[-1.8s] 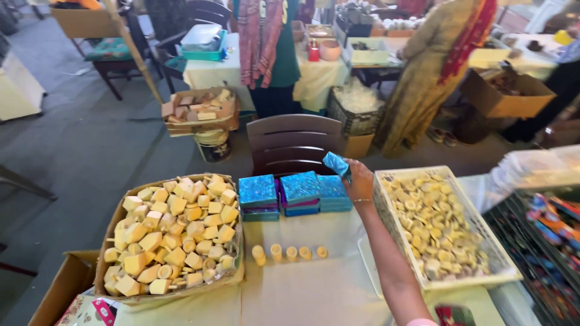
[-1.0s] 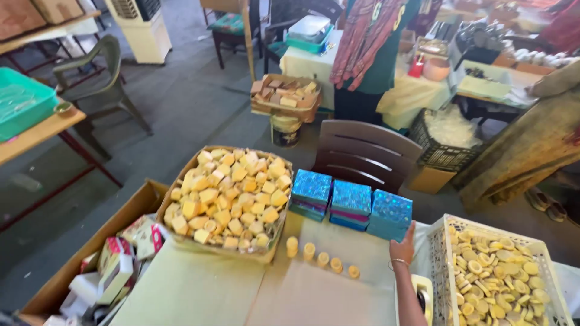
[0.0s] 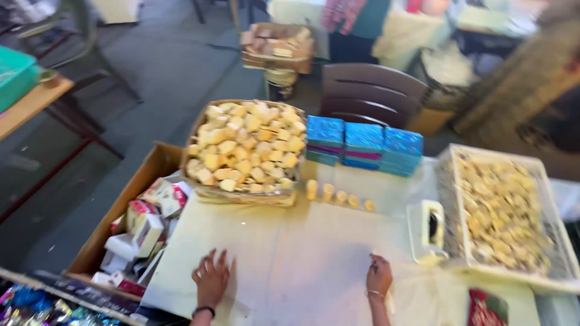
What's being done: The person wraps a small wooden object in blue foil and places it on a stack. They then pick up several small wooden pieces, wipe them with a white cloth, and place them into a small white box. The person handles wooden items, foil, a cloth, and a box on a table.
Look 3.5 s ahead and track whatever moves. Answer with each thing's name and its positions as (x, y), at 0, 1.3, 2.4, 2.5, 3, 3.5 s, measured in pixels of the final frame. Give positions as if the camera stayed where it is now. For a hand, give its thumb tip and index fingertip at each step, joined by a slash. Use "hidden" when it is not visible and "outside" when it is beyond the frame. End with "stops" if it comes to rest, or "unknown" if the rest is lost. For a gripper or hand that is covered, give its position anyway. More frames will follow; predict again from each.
white wiping cloth: (385, 288) (330, 250) (330, 252) (330, 253) (328, 267) (338, 271)
wooden spinning top: hidden (172, 139) hidden hidden hidden (229, 144)
wooden spinning top: hidden (191, 131) hidden hidden hidden (238, 127)
left hand: (227, 269)/(224, 250) (161, 132)/(183, 118) (248, 115)/(241, 108) (251, 114)/(247, 108) (277, 112)/(278, 113) (230, 129)/(245, 132)
right hand: (374, 261)/(372, 254) (316, 252)/(313, 243) (313, 250)/(311, 240) (314, 251)/(312, 241) (306, 257)/(308, 245) (315, 260)/(316, 249)

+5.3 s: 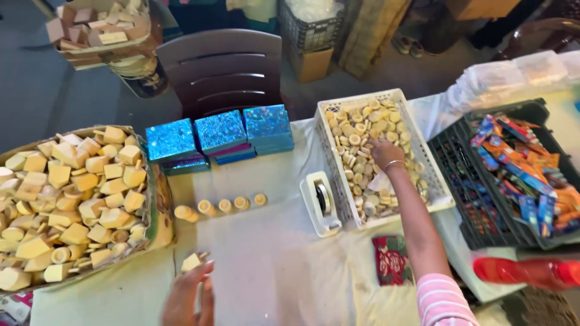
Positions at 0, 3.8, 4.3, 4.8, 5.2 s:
white wiping cloth: (380, 180) (384, 175) (379, 181) (327, 232) (323, 269)
right hand: (371, 149)/(367, 141) (383, 141)/(383, 136) (376, 153)/(378, 154) (320, 230)/(319, 225) (261, 311)/(256, 304)

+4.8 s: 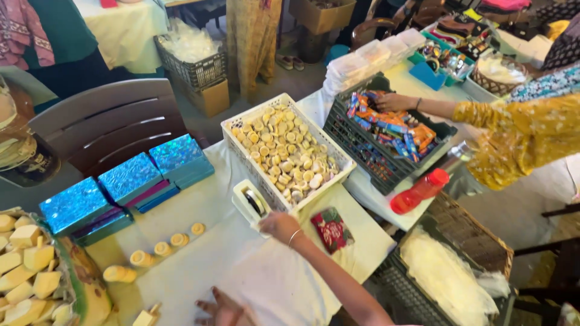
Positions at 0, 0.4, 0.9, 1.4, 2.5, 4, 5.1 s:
white wiping cloth: (269, 230) (280, 266) (292, 307) (296, 306) (205, 314) (214, 309) (232, 311)
small round wooden cap: hidden outside (194, 307) (208, 299) (210, 323) (222, 321) outside
small round wooden cap: hidden outside outside (194, 318) stops
right hand: (262, 231)/(260, 227) outside (287, 282)/(288, 283) (291, 284)/(292, 286) (215, 321)/(208, 298) (229, 306)/(224, 297) (240, 314)/(232, 306)

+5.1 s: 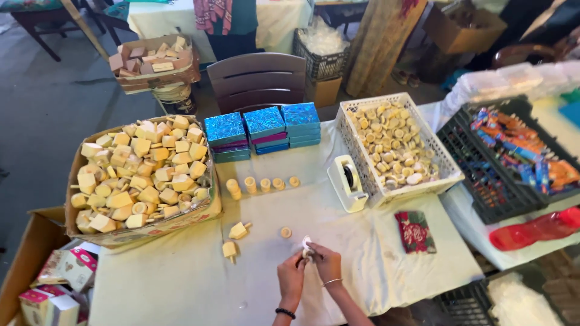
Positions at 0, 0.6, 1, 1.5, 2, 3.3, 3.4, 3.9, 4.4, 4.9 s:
white wiping cloth: (307, 245) (355, 228) (347, 219) (330, 224) (310, 220) (300, 243) (300, 241) (299, 240) (294, 238) (325, 240)
small round wooden cap: (306, 255) (361, 234) hidden hidden hidden (323, 221) stops
small round wooden cap: (285, 232) (285, 232) (289, 221) (293, 228) (303, 230) (301, 251) (299, 250) (300, 251) (293, 248) (317, 230)
left hand: (305, 258)/(303, 249) (300, 250)/(300, 246) (292, 235)/(288, 221) (292, 236)/(290, 230) (304, 235)/(303, 229) (297, 251)/(294, 245) (297, 254)/(294, 248) (297, 257)/(294, 250) (293, 251)/(289, 243) (302, 252)/(301, 247)
right hand: (313, 251)/(309, 241) (365, 236)/(365, 224) (351, 216)/(350, 210) (329, 220)/(329, 218) (309, 232)/(305, 224) (305, 246)/(303, 238) (305, 248)/(300, 240) (305, 251)/(299, 242) (299, 246)/(296, 235) (339, 239)/(339, 229)

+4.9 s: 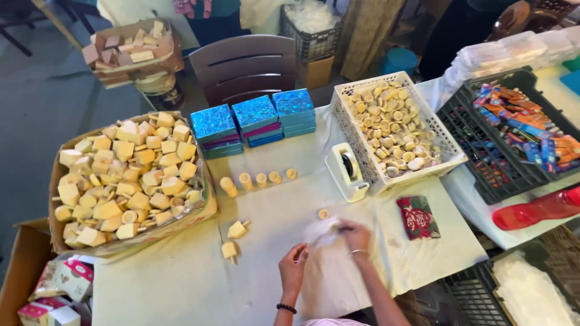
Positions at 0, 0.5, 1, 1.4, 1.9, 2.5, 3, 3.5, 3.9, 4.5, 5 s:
white wiping cloth: (324, 233) (356, 199) (363, 223) (342, 203) (292, 230) (302, 219) (273, 232) (274, 222) (289, 237) (304, 251) (294, 244)
wooden spinning top: (229, 249) (229, 249) (238, 254) (297, 242) (282, 254) (282, 237) (287, 223) (280, 243) (298, 243) (298, 249) (293, 250)
small round wooden cap: (317, 229) (334, 212) (330, 219) stops
left hand: (303, 249)/(301, 244) (268, 243)/(267, 239) (246, 257)/(230, 246) (293, 249)/(287, 234) (283, 254)/(282, 251) (281, 245)/(282, 245) (285, 243)/(287, 239) (278, 246)/(282, 246) (287, 255)/(289, 240) (293, 246)/(294, 245) (289, 246)/(294, 250)
right hand: (339, 230)/(338, 220) (336, 211)/(339, 207) (382, 220)/(387, 216) (336, 228)/(334, 219) (285, 254)/(279, 245) (311, 206)/(301, 207) (278, 221)/(282, 220) (274, 238)/(268, 233) (297, 218)/(293, 229) (301, 228)/(300, 237) (294, 241)/(294, 241)

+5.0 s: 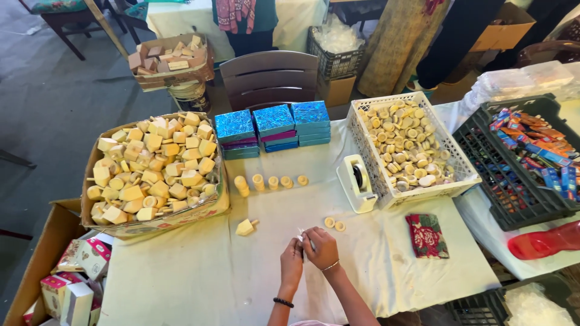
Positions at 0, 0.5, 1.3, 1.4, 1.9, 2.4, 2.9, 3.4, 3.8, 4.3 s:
white wiping cloth: (303, 237) (308, 237) (307, 233) (307, 229) (298, 220) (294, 254) (304, 270) (308, 259) (326, 233) (351, 216)
wooden spinning top: (302, 244) (303, 241) (300, 224) (300, 219) (279, 230) (286, 250) (294, 247) (299, 247) (322, 212) (339, 207)
wooden spinning top: (246, 227) (246, 227) (246, 227) (246, 227) (246, 227) (246, 227) (246, 227) (246, 227) (246, 227) (261, 222)
left hand: (299, 240)/(303, 246) (303, 237)/(305, 241) (298, 225)/(296, 225) (298, 222)/(294, 221) (272, 228)/(281, 226) (277, 239)/(289, 243) (284, 238)/(288, 239) (293, 241)/(296, 243) (291, 232)/(284, 212) (263, 224)/(261, 216)
right hand: (304, 234)/(304, 234) (312, 222)/(312, 229) (307, 212)/(299, 218) (311, 210)/(300, 215) (304, 206)/(300, 205) (290, 232)/(287, 238) (299, 236)/(293, 233) (300, 236)/(298, 227) (333, 212)/(330, 207) (351, 204)/(353, 204)

